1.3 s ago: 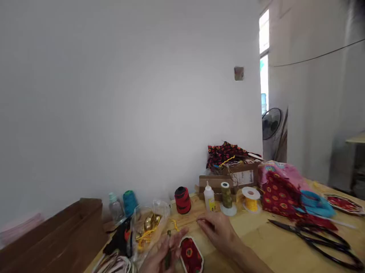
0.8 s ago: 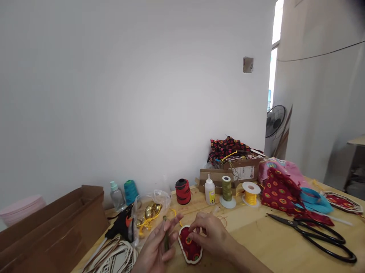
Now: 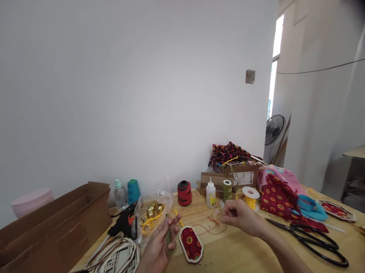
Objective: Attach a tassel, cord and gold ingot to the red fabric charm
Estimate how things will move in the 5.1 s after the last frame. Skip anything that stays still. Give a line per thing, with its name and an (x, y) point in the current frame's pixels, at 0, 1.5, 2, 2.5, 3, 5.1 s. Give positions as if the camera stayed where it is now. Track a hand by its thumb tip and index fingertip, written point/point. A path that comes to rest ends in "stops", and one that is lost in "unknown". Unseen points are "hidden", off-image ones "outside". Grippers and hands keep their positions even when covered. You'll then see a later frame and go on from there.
olive green tassel: (168, 232) (170, 242) (169, 243) (169, 241) (172, 236) (112, 180)
thin red thread: (201, 227) (215, 227) (195, 227) (202, 226) (191, 224) (159, 186)
left hand: (172, 221)/(170, 222) (176, 223)/(175, 232) (177, 226)/(175, 235) (177, 224)/(174, 231) (177, 221)/(178, 231) (116, 173)/(110, 169)
right hand: (217, 218)/(220, 222) (185, 230)/(185, 233) (203, 208)/(201, 212) (234, 218)/(232, 224) (202, 222)/(198, 228) (209, 210)/(202, 204)

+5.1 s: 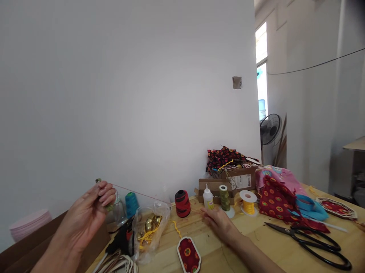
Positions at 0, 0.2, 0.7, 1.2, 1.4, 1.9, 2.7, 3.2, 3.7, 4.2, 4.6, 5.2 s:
olive green tassel: (105, 197) (109, 205) (161, 220) (162, 235) (158, 237) (144, 243) (144, 243) (145, 244) (152, 244) (157, 250) (162, 253) (152, 251)
thin red thread: (153, 199) (165, 217) (173, 215) (177, 224) (179, 223) (180, 224) (184, 227) (186, 225) (187, 224) (177, 234) (189, 225) (172, 239)
left hand: (109, 189)/(102, 187) (113, 192)/(107, 193) (166, 197)/(164, 213) (167, 216)/(170, 226) (160, 221)/(161, 227) (143, 228)/(144, 231) (146, 228)/(146, 231) (146, 229)/(146, 232) (151, 229)/(152, 235) (158, 231)/(158, 240) (165, 235)/(163, 247) (152, 233)/(149, 241)
right hand: (207, 218)/(200, 212) (210, 217)/(200, 212) (185, 200)/(164, 212) (186, 222)/(181, 231) (190, 222)/(189, 232) (193, 213)/(194, 222) (201, 220)/(201, 230) (206, 221)/(204, 226) (204, 215)/(199, 215) (187, 226)/(185, 228) (172, 256)/(174, 257) (181, 249)/(187, 249)

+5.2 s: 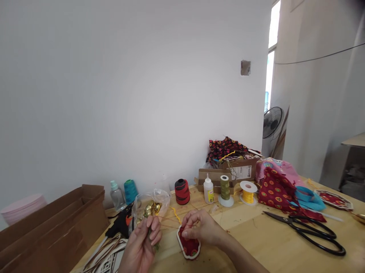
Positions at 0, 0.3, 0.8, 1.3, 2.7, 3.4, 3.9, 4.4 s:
olive green tassel: (152, 237) (151, 239) (156, 241) (172, 239) (161, 246) (137, 236) (136, 240) (164, 249)
thin red thread: (173, 226) (177, 221) (176, 226) (178, 225) (177, 224) (171, 220) (167, 227) (188, 214)
left hand: (152, 221)/(149, 228) (153, 221)/(151, 222) (155, 223)/(153, 223) (175, 224)/(179, 235) (160, 226)/(156, 228) (134, 225)/(122, 224) (135, 228)/(124, 228) (167, 231)/(164, 243)
right hand: (181, 235)/(187, 235) (188, 222)/(193, 227) (186, 221)/(187, 221) (179, 230)/(177, 225) (186, 214)/(174, 229) (191, 204)/(189, 212) (193, 204)/(190, 204) unknown

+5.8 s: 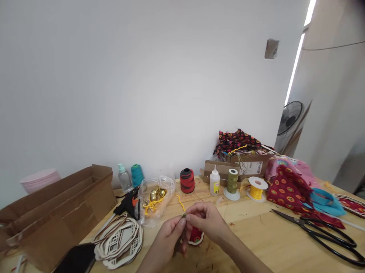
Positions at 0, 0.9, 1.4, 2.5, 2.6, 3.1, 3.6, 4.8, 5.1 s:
olive green tassel: (183, 229) (183, 228) (182, 235) (184, 228) (184, 228) (184, 223) stops
left hand: (189, 217)/(191, 234) (189, 220)/(187, 237) (184, 218)/(191, 230) (188, 222)/(185, 234) (189, 221)/(185, 234) (190, 216)/(187, 229) (190, 215)/(185, 229) (191, 216)/(186, 232) (191, 219)/(186, 235)

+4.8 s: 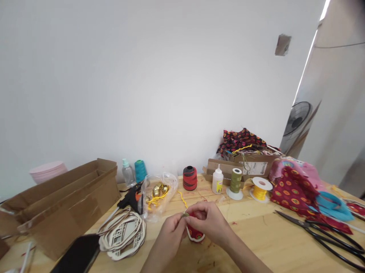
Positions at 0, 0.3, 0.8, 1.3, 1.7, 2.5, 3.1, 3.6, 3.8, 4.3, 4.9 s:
olive green tassel: (185, 217) (185, 219) (188, 223) (187, 221) (183, 214) (179, 218) (175, 210) (180, 210) stops
thin red thread: (201, 197) (201, 198) (202, 199) (201, 198) (192, 202) (190, 214) (187, 209) (199, 198) (202, 200) stops
left hand: (194, 213)/(189, 228) (194, 216)/(189, 231) (194, 221)/(193, 236) (192, 218)/(190, 234) (186, 210)/(187, 225) (185, 209)/(184, 220) (180, 205)/(180, 217) (184, 206)/(184, 220) (184, 208)/(185, 221) (185, 209)/(186, 223) (186, 211)/(186, 224)
right hand: (186, 217)/(185, 216) (191, 218)/(185, 221) (191, 219)/(192, 233) (190, 210)/(193, 222) (198, 195)/(193, 206) (195, 214)/(194, 222) (194, 206)/(193, 215) (189, 211)/(189, 221) (188, 214)/(189, 224) (188, 213)/(190, 223) (190, 213)/(193, 224)

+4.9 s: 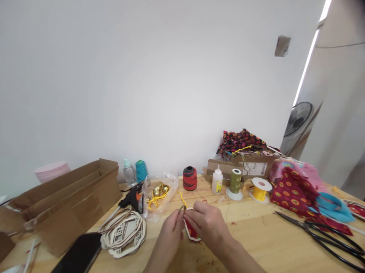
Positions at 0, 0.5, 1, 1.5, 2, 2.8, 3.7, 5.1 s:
olive green tassel: (182, 212) (185, 213) (187, 214) (187, 215) (187, 215) (185, 215) (190, 217) (192, 241)
thin red thread: (202, 199) (203, 199) (201, 197) (201, 198) (202, 199) (202, 197) (196, 208) (203, 217)
left hand: (186, 210)/(186, 223) (187, 214)/(188, 225) (188, 218)/(190, 229) (186, 217)/(191, 226) (188, 216)/(191, 228) (187, 213)/(192, 219) (193, 215)/(193, 230) (199, 228)/(203, 241)
right hand: (189, 213)/(193, 223) (192, 214)/(192, 223) (194, 211)/(190, 202) (191, 216)/(185, 220) (196, 216)/(191, 219) (187, 211)/(183, 210) (199, 197)/(200, 203) (203, 200)/(202, 205)

